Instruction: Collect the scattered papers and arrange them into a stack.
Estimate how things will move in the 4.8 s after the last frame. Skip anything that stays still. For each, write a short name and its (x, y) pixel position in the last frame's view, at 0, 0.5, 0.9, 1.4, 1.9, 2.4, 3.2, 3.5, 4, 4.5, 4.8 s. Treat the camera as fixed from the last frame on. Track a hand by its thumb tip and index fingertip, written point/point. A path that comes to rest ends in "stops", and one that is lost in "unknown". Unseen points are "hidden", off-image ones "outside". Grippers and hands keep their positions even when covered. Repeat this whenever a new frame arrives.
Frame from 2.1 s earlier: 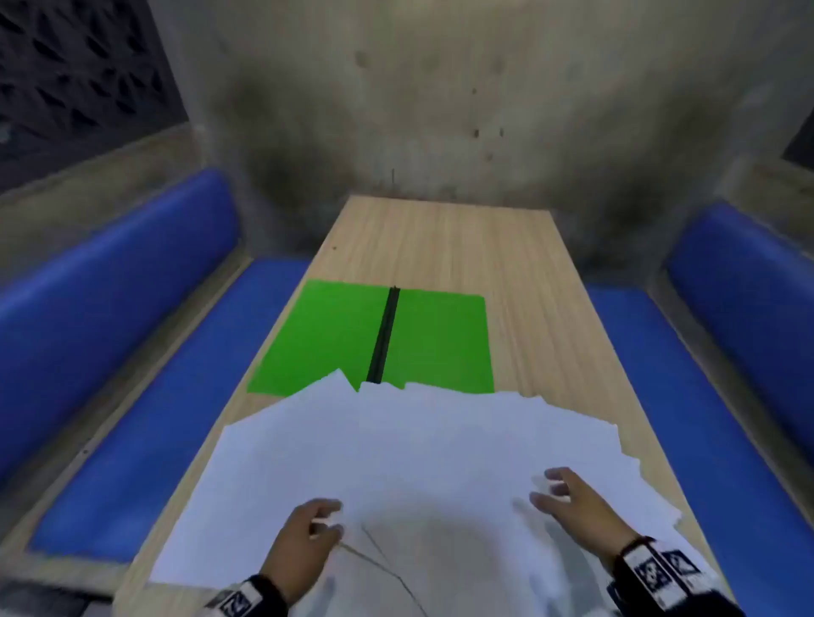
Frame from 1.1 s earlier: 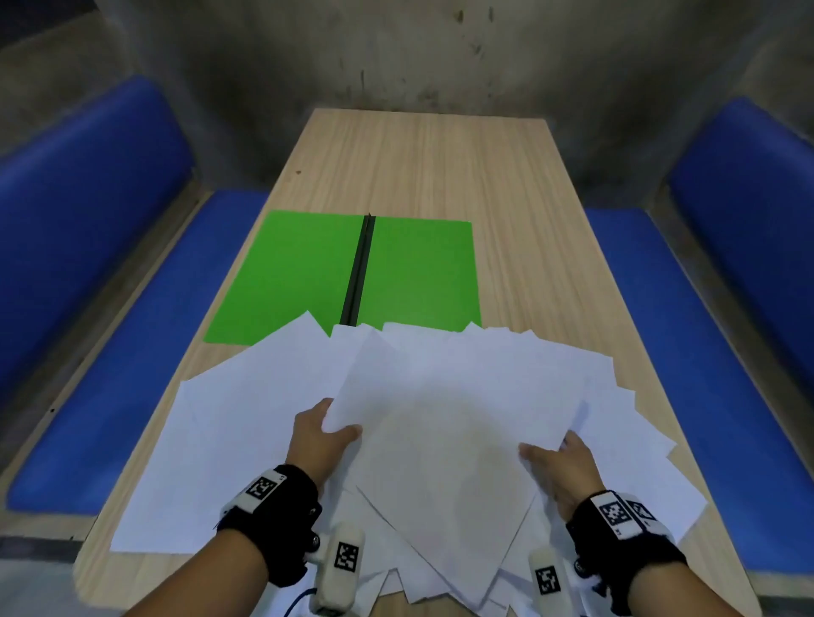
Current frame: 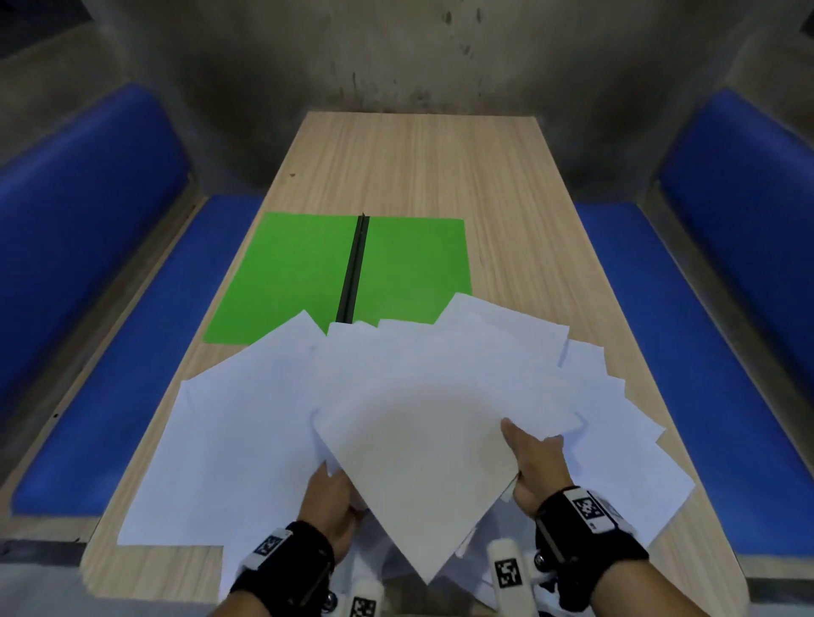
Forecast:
stack of white paper sheets: (448, 426) (463, 423) (445, 366) (448, 308) (524, 363) (482, 426) stops
fanned bunch of white sheets: hidden hidden hidden hidden (333, 421) (341, 421) (334, 418) (336, 421) (326, 410) (314, 351) (239, 267)
left hand: (362, 465)/(371, 466) (384, 478)/(376, 488) (393, 356)/(370, 327) (402, 367)/(390, 337) (345, 427)/(290, 392) (330, 458)/(283, 418) (270, 435)/(257, 446) (270, 436)/(262, 437) (292, 432)/(281, 429) (256, 378)/(252, 374) (178, 314)/(170, 309)
right hand: (502, 421)/(535, 427) (510, 425)/(526, 425) (501, 387)/(497, 369) (489, 366)/(506, 327) (552, 395)/(552, 381) (525, 448)/(525, 439) stops

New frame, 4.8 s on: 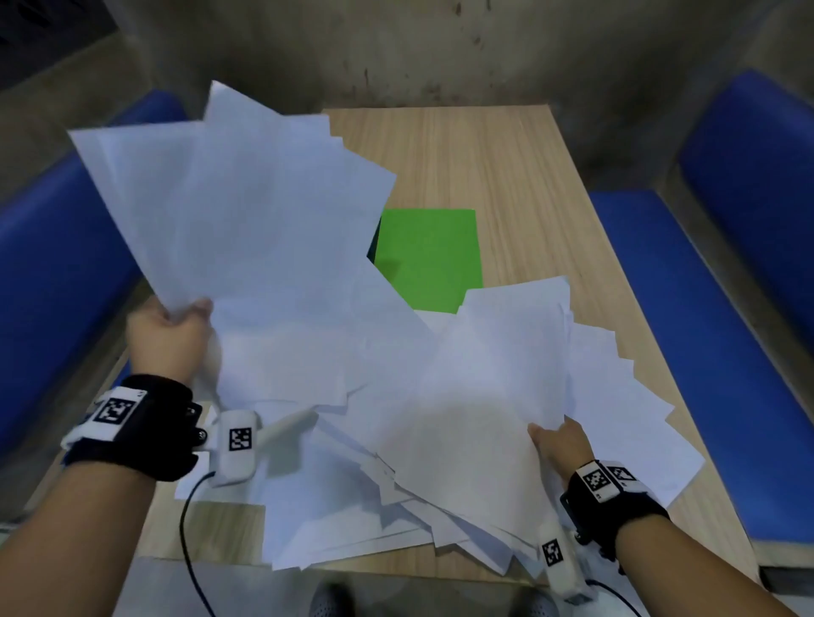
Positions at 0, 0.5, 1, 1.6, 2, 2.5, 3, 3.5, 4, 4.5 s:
stack of white paper sheets: (490, 407) (488, 409) (492, 402) (509, 381) (464, 352) (484, 297) (469, 374) (436, 294) (459, 322) (377, 325)
fanned bunch of white sheets: (261, 254) (239, 206) (366, 393) (275, 254) hidden hidden hidden hidden hidden hidden
left hand: (207, 298)/(200, 294) (200, 273)/(193, 277) (361, 433)/(339, 431) (231, 317)/(236, 303) (384, 338)/(380, 320) (396, 332)/(395, 302) (384, 357)/(372, 337) (369, 326)/(371, 305) (396, 350)/(372, 312) (330, 337)/(330, 331)
right hand: (534, 426)/(533, 419) (530, 428)/(525, 420) (510, 402)/(519, 411) (551, 394)/(553, 396) (534, 364)/(540, 376) (612, 282)/(549, 284) (588, 307)/(554, 303) (497, 390)/(532, 301) (519, 329)/(540, 298) (535, 411)/(587, 394)

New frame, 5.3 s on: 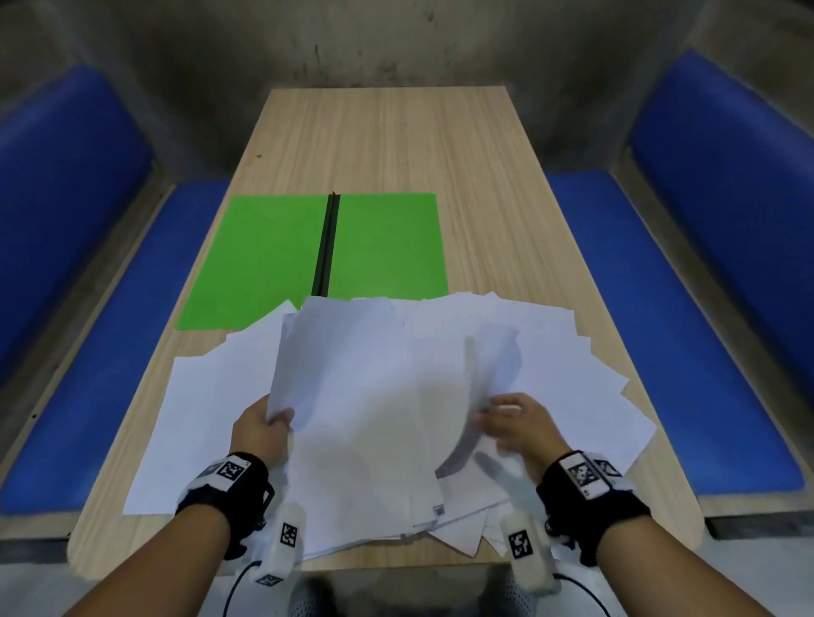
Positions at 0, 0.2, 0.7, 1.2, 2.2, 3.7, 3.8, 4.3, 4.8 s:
stack of white paper sheets: (356, 420) (359, 420) (375, 415) (377, 417) (374, 419) (377, 417) (377, 418) (398, 415) (415, 374)
left hand: (285, 412)/(285, 405) (284, 411)/(285, 407) (282, 414)/(282, 410) (283, 414)/(282, 412) (284, 416)/(283, 414) (285, 416)/(284, 414) (284, 416)/(284, 414) (283, 415)/(284, 414) (341, 384)/(338, 375)
right hand: (472, 417)/(487, 404) (434, 415)/(472, 416) (566, 406)/(581, 408) (573, 404)/(599, 408) (463, 393)/(477, 380) (549, 393)/(577, 396) (557, 396)/(571, 403) (514, 407)/(521, 415) (514, 386)/(518, 392)

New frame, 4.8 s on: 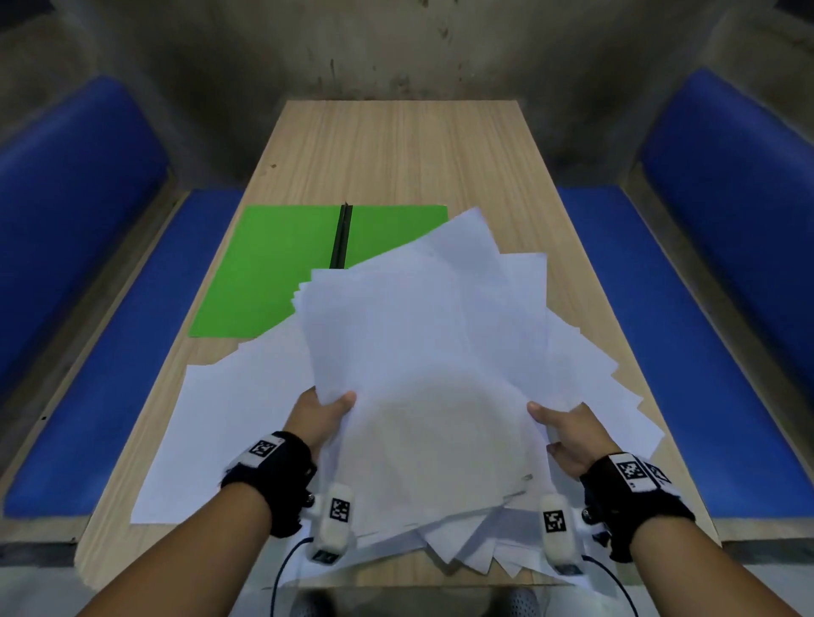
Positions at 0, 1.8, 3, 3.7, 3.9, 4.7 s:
stack of white paper sheets: (426, 388) (407, 276) (572, 349) (515, 371) (486, 386) (491, 389)
small bunch of white sheets: hidden hidden (385, 424) (359, 442) (348, 443) (372, 370)
left hand: (352, 396)/(349, 387) (345, 320)/(337, 302) (408, 435)/(366, 400) (326, 424)/(313, 402) (313, 421)/(313, 382) (338, 363)/(325, 346)
right hand: (527, 403)/(530, 408) (619, 260)/(548, 239) (578, 397)/(589, 387) (536, 410)/(537, 408) (518, 420)/(520, 410) (521, 420)/(520, 413)

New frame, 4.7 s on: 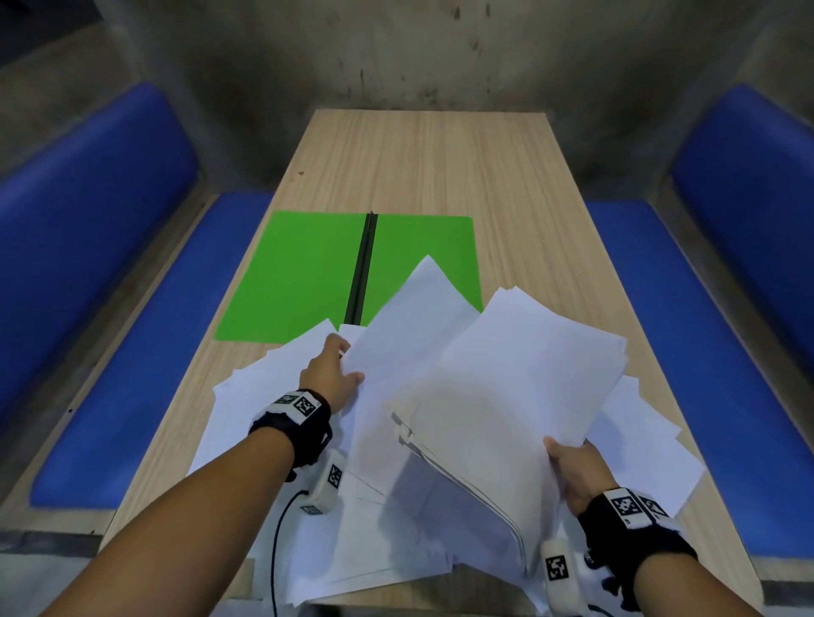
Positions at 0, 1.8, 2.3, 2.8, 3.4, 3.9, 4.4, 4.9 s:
stack of white paper sheets: (515, 407) (526, 400) (526, 397) (534, 396) (536, 394) (535, 394) (517, 404) (537, 389)
small bunch of white sheets: (394, 382) (374, 453) (376, 461) (358, 488) (361, 486) (356, 456) (360, 447) (358, 359)
left hand: (361, 373)/(349, 356) (365, 410)/(348, 385) (352, 402)/(362, 392) (321, 438)/(329, 409) (321, 444)/(318, 403) (331, 399)/(314, 390) (345, 391)/(346, 391) (295, 327)/(296, 327)
right hand: (545, 442)/(544, 434) (540, 435)/(541, 440) (548, 442)/(547, 446) (546, 440)/(543, 442) (547, 439)/(546, 442) (547, 441)/(547, 442) (541, 439)/(548, 448) (533, 420)/(524, 427)

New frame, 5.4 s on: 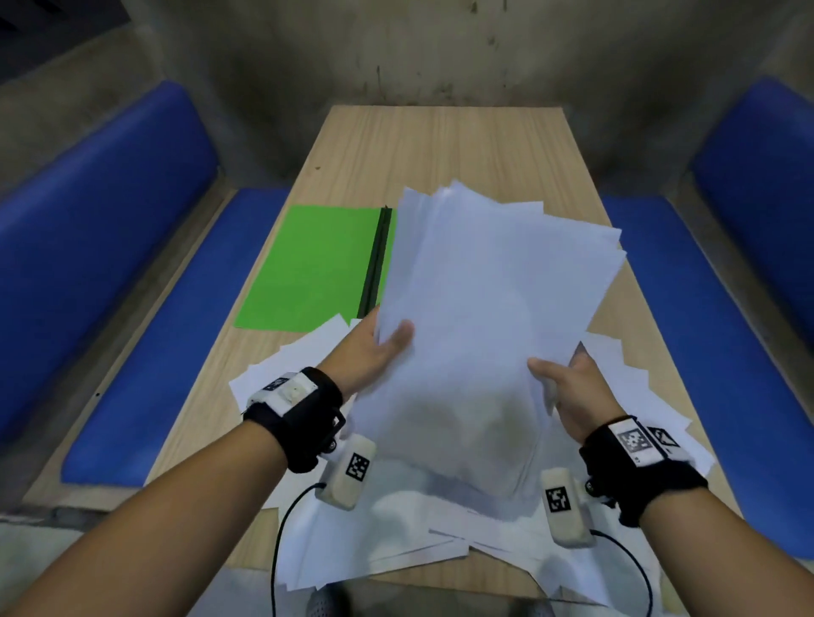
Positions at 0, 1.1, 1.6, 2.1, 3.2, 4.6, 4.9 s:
stack of white paper sheets: (483, 337) (485, 421) (485, 421) (476, 426) (475, 423) (452, 435) (448, 429)
fanned bunch of white sheets: (343, 496) (343, 416) (361, 411) (378, 406) (260, 279) hidden hidden
left hand: (421, 316)/(415, 303) (331, 434)/(281, 418) (356, 432)/(285, 403) (354, 435)/(320, 432) (201, 291)/(189, 289) (377, 461)/(362, 454) (345, 403)/(344, 401)
right hand: (527, 360)/(531, 333) (540, 436)/(536, 432) (540, 436)/(538, 432) (541, 438)/(539, 434) (535, 437)/(533, 433) (526, 421)/(520, 423) (533, 427)/(521, 417)

